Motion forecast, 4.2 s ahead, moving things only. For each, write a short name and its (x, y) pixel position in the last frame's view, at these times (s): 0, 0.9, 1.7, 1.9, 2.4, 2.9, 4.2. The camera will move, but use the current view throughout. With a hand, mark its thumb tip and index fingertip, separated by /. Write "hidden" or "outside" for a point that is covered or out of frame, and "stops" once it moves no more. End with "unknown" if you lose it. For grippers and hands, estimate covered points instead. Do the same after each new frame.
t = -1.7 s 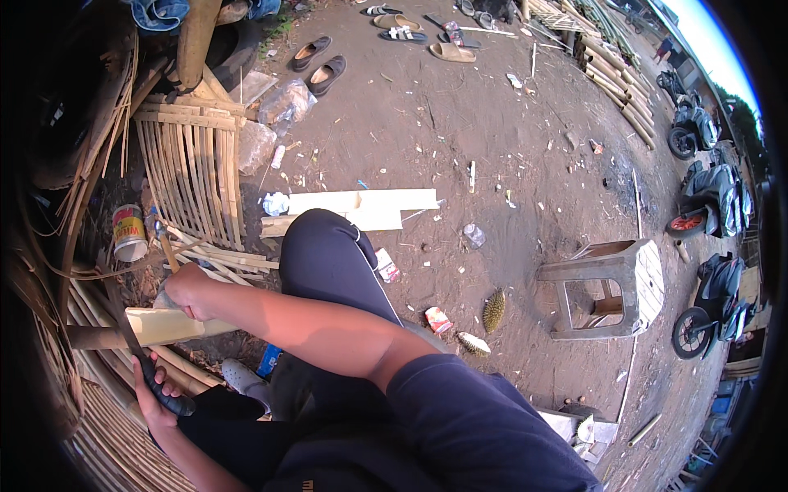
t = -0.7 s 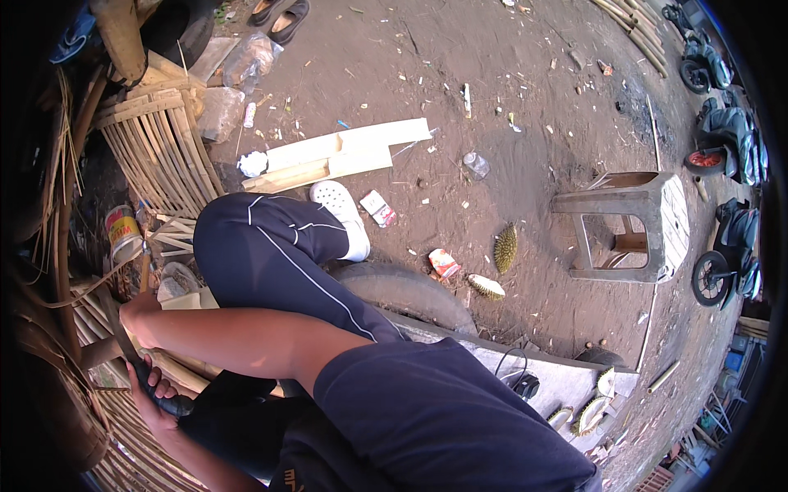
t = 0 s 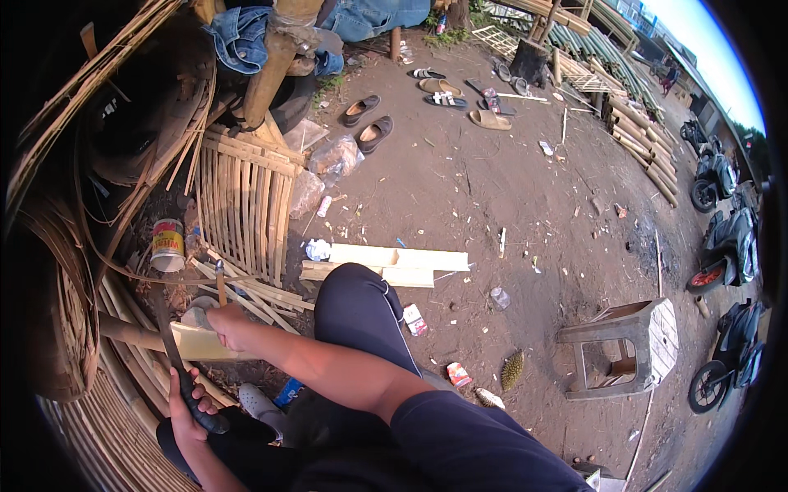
hammer with wooden handle: (222, 292) (370, 160) (221, 236) (246, 233) (182, 231) (194, 327) (195, 300)
machete with black handle: (171, 348) (180, 354) (186, 356) (188, 358) (188, 355) (189, 353) (190, 343)
left hand: (169, 368)/(192, 373) (180, 379)/(205, 384) (185, 374)/(212, 377) (187, 376)/(215, 379) (190, 376)/(219, 380) stops
right hand: (211, 314)/(209, 321) (373, 152)/(368, 172) (236, 233)/(243, 262) (260, 227)/(247, 266) (199, 248)/(210, 286) (223, 337)/(235, 333) (218, 303)/(240, 298)

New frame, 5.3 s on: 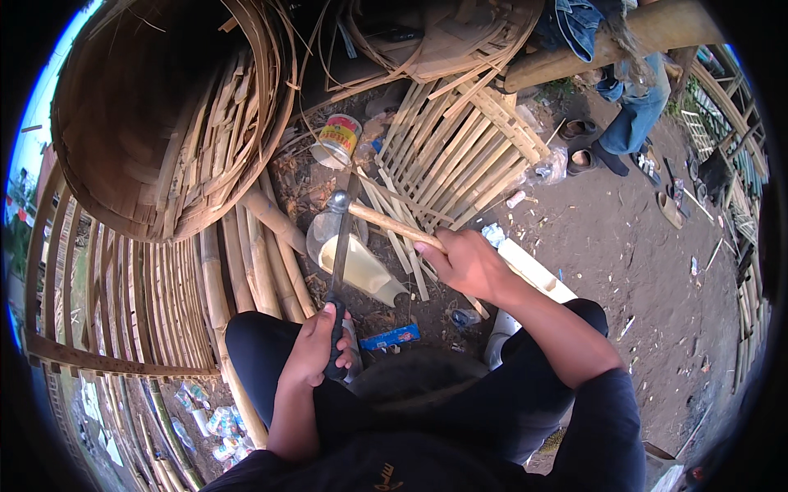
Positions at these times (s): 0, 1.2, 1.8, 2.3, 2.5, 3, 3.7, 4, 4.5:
hammer with wooden handle: (392, 225) (398, 196) (409, 219) (401, 187) (399, 224) (393, 224) (397, 243) (400, 223) (402, 234)
machete with black handle: (337, 280) (347, 272) (331, 267) (343, 271) (348, 273) (339, 267) (361, 270) (354, 269) (364, 267)
left hand: (328, 303)/(348, 321) (338, 304)/(356, 323) (326, 296)/(346, 313) (337, 303)/(354, 321) (340, 300)/(356, 318) (334, 296)/(351, 313) (354, 300)/(369, 319) (347, 301)/(364, 318) (355, 303)/(369, 320)
right hand: (422, 249)/(447, 255) (419, 229)/(439, 245) (431, 236)/(455, 246) (426, 217)/(449, 230) (419, 245)/(442, 253) (426, 246)/(451, 251) (423, 266)/(447, 267) (424, 251)/(444, 258) (426, 256)/(446, 264)

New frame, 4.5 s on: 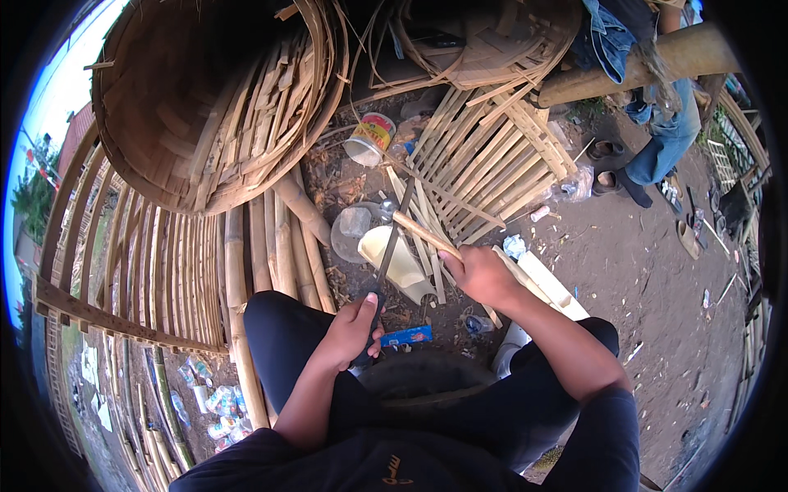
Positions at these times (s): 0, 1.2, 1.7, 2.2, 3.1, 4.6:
hammer with wooden handle: (425, 234) (432, 232) (445, 223) (449, 206) (439, 223) (432, 229)
machete with black handle: (385, 262) (392, 266) (398, 274) (393, 273) (395, 265) (382, 265)
left hand: (374, 295)/(384, 314) (382, 297)/(391, 318) (389, 304)/(397, 322) (386, 302)/(394, 320) (391, 291)/(396, 308) (376, 293)/(385, 312)
right hand: (446, 257)/(464, 267) (452, 254)/(471, 263) (465, 244)/(483, 259) (467, 233)/(486, 253) (461, 247)/(478, 262) (453, 252)/(472, 261)

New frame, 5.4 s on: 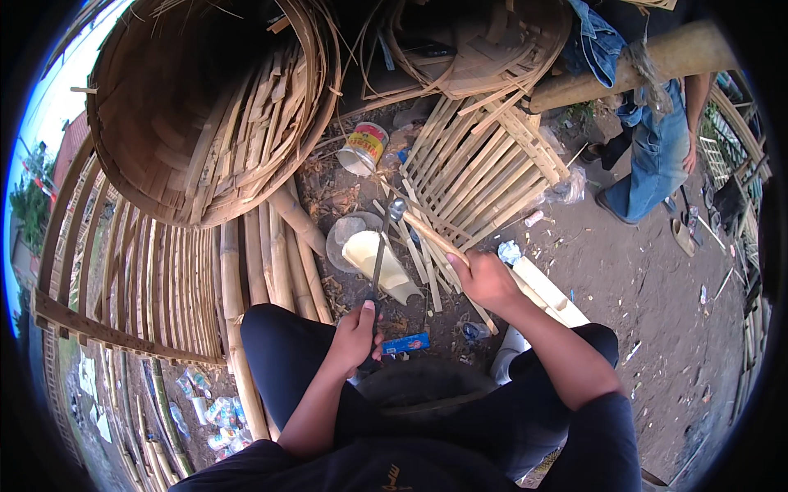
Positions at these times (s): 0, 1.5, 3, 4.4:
hammer with wooden handle: (431, 235) (467, 225) (448, 234) (443, 249)
machete with black handle: (377, 269) (391, 265) (404, 271) (410, 281)
left hand: (371, 302)/(382, 321) (385, 303)/(393, 323) (395, 310)/(402, 332) (398, 315)/(406, 338)
right hand: (451, 259)/(471, 270) (463, 249)/(474, 257) (467, 260)/(482, 269) (459, 272)/(475, 285)

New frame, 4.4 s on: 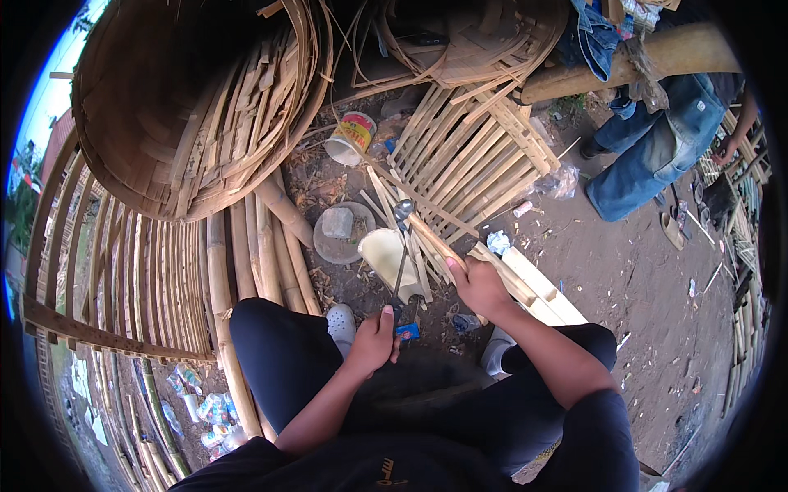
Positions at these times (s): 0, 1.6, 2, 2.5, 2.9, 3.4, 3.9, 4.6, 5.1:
hammer with wooden handle: (433, 240) (440, 242) (451, 221) (456, 231) (453, 206) (435, 194) (440, 195) (433, 204) (420, 227)
machete with black handle: (400, 273) (397, 278) (411, 287) (416, 283) (415, 269) (401, 263) (388, 249) (373, 245) (363, 242)
pale split bamboo section: (392, 262) (392, 262) (392, 262) (392, 262) (392, 262) (392, 262) (390, 253) (368, 227) (347, 226)
left hand: (389, 307)/(397, 330) (392, 309)/(399, 326) (406, 317)/(408, 333) (408, 318)/(409, 333) (400, 331)/(394, 331) (379, 319)/(372, 319) (358, 298)/(351, 300) (357, 282)/(350, 278) (352, 271)/(339, 286)
right hand: (450, 263)/(466, 277) (460, 264)/(477, 274) (468, 254)/(478, 258) (468, 255)/(478, 274) (464, 228)/(475, 254) (448, 217)/(458, 250) (451, 213)/(460, 242) (446, 225)/(459, 248) (437, 248)/(452, 262)

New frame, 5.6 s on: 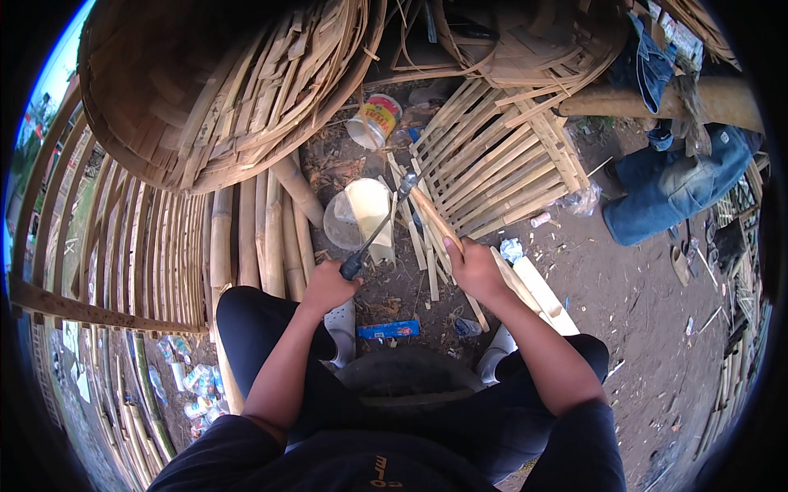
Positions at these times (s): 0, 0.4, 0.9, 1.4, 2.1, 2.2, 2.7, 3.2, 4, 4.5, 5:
hammer with wooden handle: (435, 218) (454, 186) (432, 214) (433, 184) (422, 215) (417, 213) (424, 220) (444, 199) (430, 202) (424, 224) (437, 211)
machete with black handle: (376, 234) (374, 227) (364, 220) (374, 224) (377, 232) (374, 233) (377, 236) (377, 230) (378, 229) (369, 228) (379, 230)
left hand: (359, 282)/(344, 281) (346, 282)/(340, 280) (340, 277)/(338, 277) (345, 282)/(342, 280) (347, 284)/(346, 281) (345, 285)/(343, 283) (347, 287)/(344, 285) (347, 284)/(343, 283) (350, 285)/(346, 284) (344, 285)/(341, 290) (351, 285)/(348, 289)
right hand: (447, 241)/(460, 255) (453, 219)/(457, 231) (443, 241)/(455, 254) (440, 218)/(449, 228) (432, 236)/(445, 247) (429, 236)/(443, 246) (435, 244)/(447, 256) (444, 231)/(451, 240) (437, 231)/(444, 241) (433, 250)/(443, 264) (437, 243)/(442, 250)

